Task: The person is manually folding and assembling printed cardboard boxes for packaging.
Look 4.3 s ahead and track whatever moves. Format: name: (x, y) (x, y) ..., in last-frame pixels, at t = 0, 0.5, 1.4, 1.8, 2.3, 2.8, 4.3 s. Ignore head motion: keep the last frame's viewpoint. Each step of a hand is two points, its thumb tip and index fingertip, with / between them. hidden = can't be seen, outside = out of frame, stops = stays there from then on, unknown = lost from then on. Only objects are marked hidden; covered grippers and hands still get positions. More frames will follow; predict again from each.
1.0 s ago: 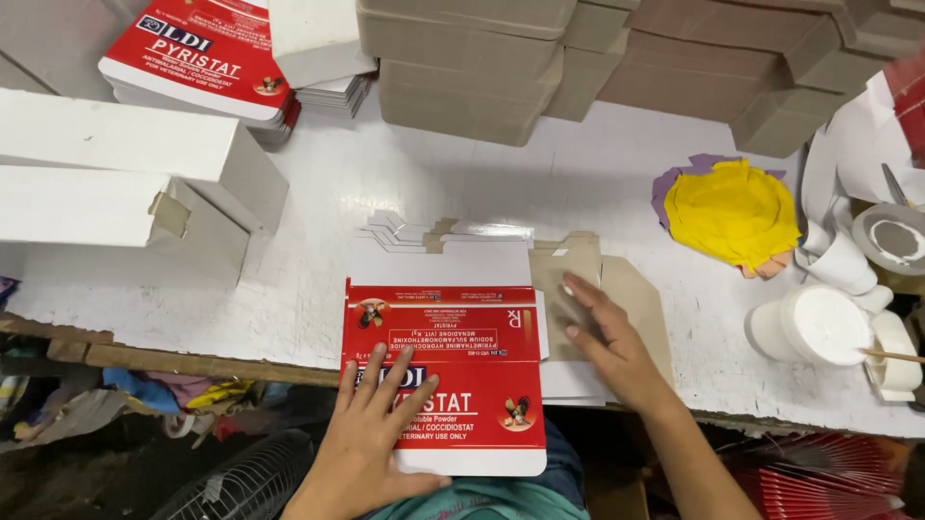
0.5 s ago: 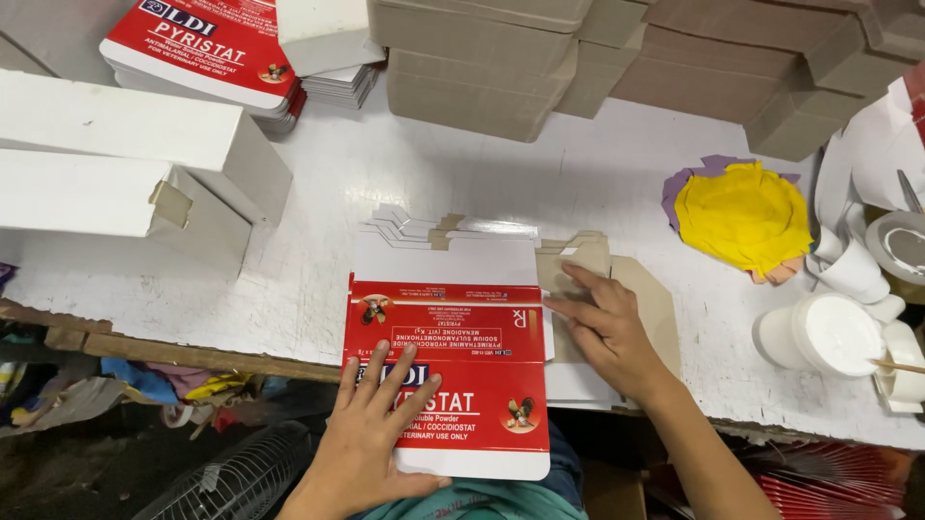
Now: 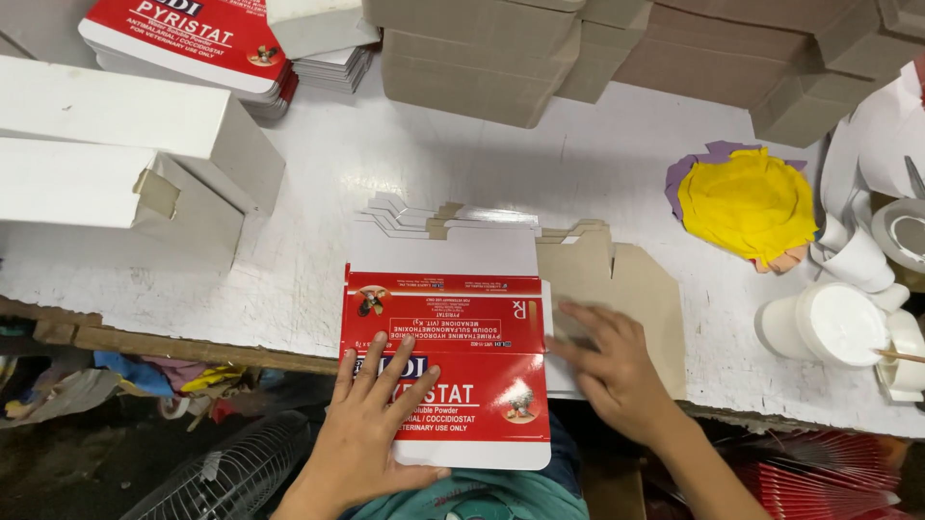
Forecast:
red and white printed Pyristat carton: (457, 344) (452, 343) (453, 339) (455, 334) (454, 335) (455, 337) (438, 327)
left hand: (445, 471)/(432, 369) (443, 471)/(427, 368) (437, 469)/(428, 368) (444, 467)/(431, 369) (446, 468)/(430, 369) (495, 396)/(467, 332) (535, 331)/(536, 285)
right hand: (583, 364)/(545, 338) (666, 326)/(675, 279) (558, 333)/(578, 273) stops

